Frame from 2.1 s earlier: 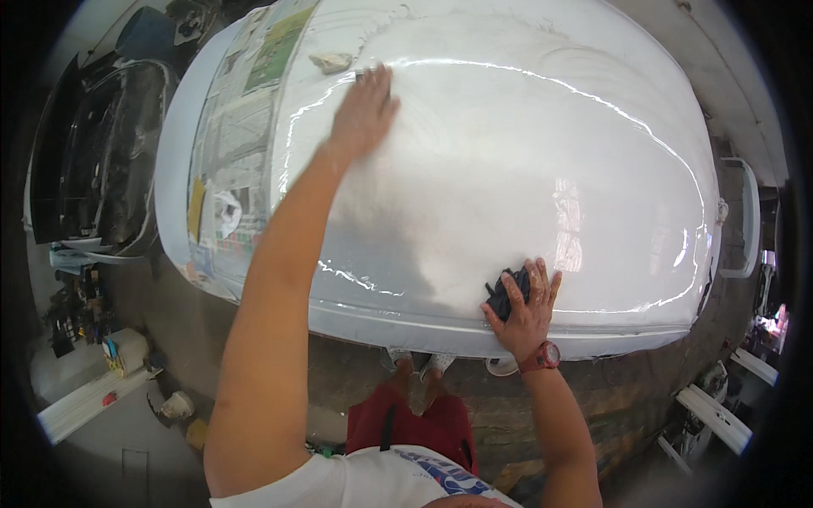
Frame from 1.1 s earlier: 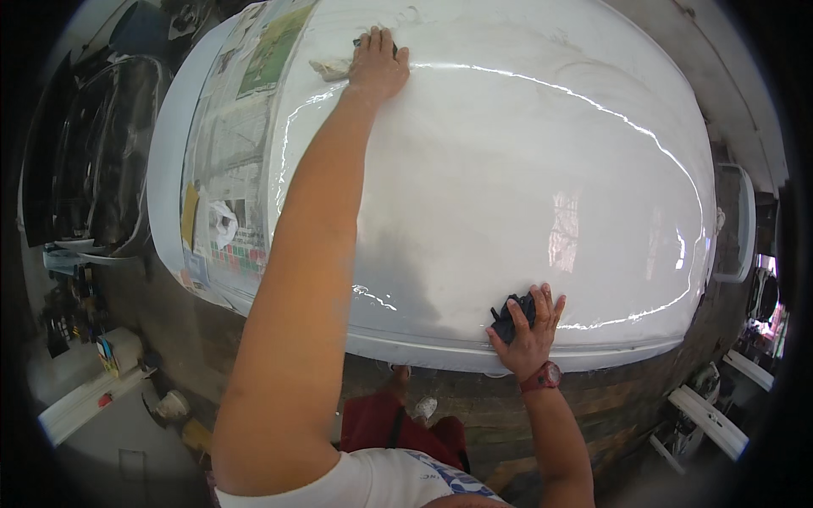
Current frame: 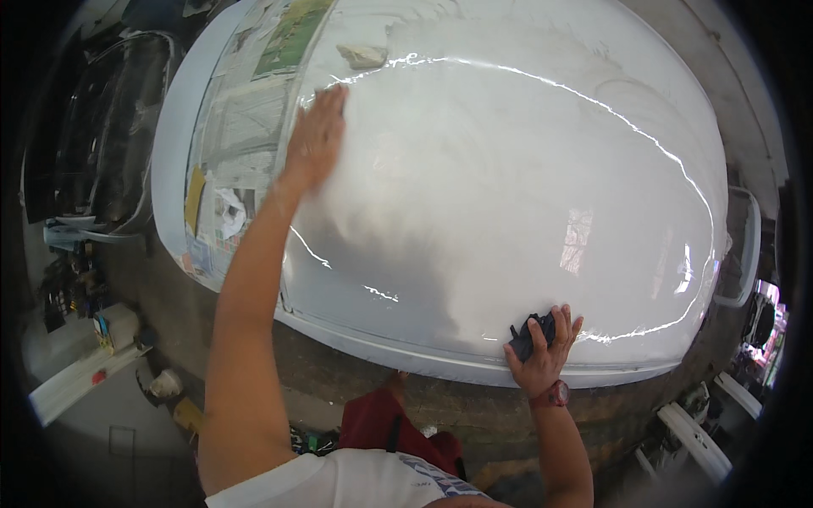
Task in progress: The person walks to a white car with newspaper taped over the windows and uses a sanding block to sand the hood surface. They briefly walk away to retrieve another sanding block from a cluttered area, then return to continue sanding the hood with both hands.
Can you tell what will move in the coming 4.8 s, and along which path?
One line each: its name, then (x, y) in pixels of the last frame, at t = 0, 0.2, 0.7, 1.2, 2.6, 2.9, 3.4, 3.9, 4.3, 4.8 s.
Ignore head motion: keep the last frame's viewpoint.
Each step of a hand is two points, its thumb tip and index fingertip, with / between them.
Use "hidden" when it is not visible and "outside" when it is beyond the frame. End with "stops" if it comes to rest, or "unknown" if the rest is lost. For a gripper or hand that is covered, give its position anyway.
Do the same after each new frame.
small dark sanding block: (330, 102) (316, 38) (296, 184) (302, 154) (305, 150) (428, 236) (417, 220) (464, 261) (401, 288) (299, 281)
crumpled dark blue cloth: (532, 337) (533, 336) (534, 337) (538, 332) (531, 322) (535, 324) (537, 323) (539, 329) (446, 310) (536, 311)
left hand: (340, 119)/(342, 91) (325, 38)/(326, 20) (310, 203)/(305, 169) (319, 171)/(308, 138) (333, 156)/(314, 127) (445, 264)/(447, 222) (431, 251)/(431, 208) (479, 306)/(482, 263) (429, 310)/(405, 276) (320, 276)/(292, 263)
right hand: (507, 344)/(530, 320) (509, 345)/(530, 320) (510, 346)/(532, 323) (515, 339)/(536, 316) (510, 327)/(530, 305) (515, 328)/(536, 306) (516, 328)/(536, 306) (524, 326)/(538, 311) (430, 304)/(439, 300) (515, 310)/(538, 290)

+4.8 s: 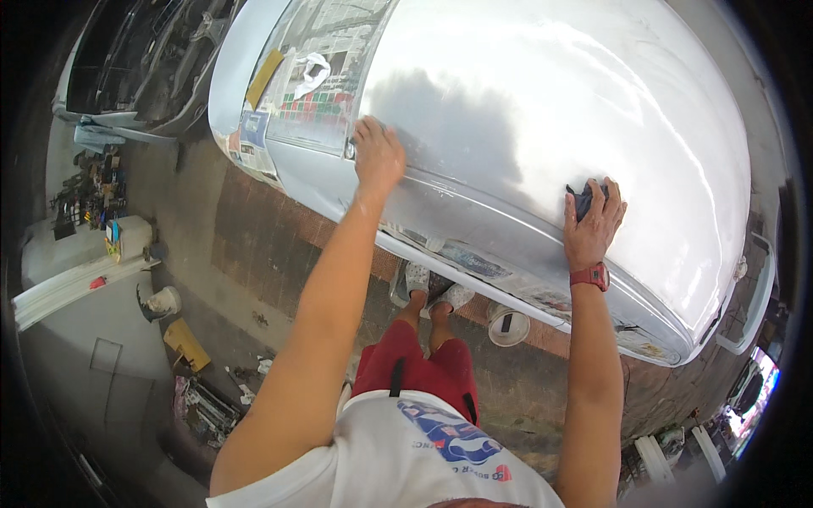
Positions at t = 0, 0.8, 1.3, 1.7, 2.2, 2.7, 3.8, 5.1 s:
small dark sanding block: (371, 135) (370, 64) (428, 35) (440, 71) (400, 71) (374, 78) (548, 147) (673, 133)
crumpled dark blue cloth: (587, 201) (582, 198) (577, 196) (584, 192) (584, 192) (584, 195) (568, 170) (636, 233)
left hand: (395, 130)/(368, 120) (396, 65)/(375, 50) (458, 52)/(446, 26) (466, 93)/(452, 61) (428, 86)/(414, 59) (399, 87)/(380, 67) (548, 188)/(558, 151) (670, 167)/(681, 147)
right hand: (569, 196)/(590, 180) (564, 196)/(583, 176) (557, 197)/(577, 170) (567, 193)/(582, 170) (566, 193)/(582, 173) (568, 196)/(582, 174) (559, 154)/(565, 157) (624, 224)/(646, 219)

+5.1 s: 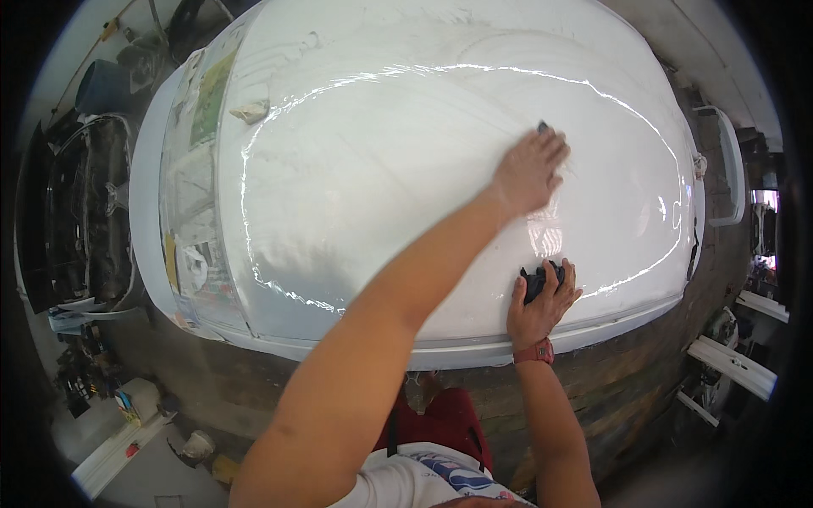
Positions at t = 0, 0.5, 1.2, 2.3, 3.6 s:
small dark sanding block: (547, 135) (293, 97) (544, 123) (307, 208) (259, 212)
crumpled dark blue cloth: (540, 281) (539, 283) (544, 282) (541, 280) (514, 272)
left hand: (558, 179)/(564, 145) (309, 107)/(296, 85) (559, 169)/(561, 132) (322, 239)/(317, 203) (287, 220)/(269, 196)
right hand: (523, 277)/(548, 259) (521, 281)/(546, 263) (526, 281)/(550, 264) (524, 275)/(549, 259) (496, 268)/(524, 248)

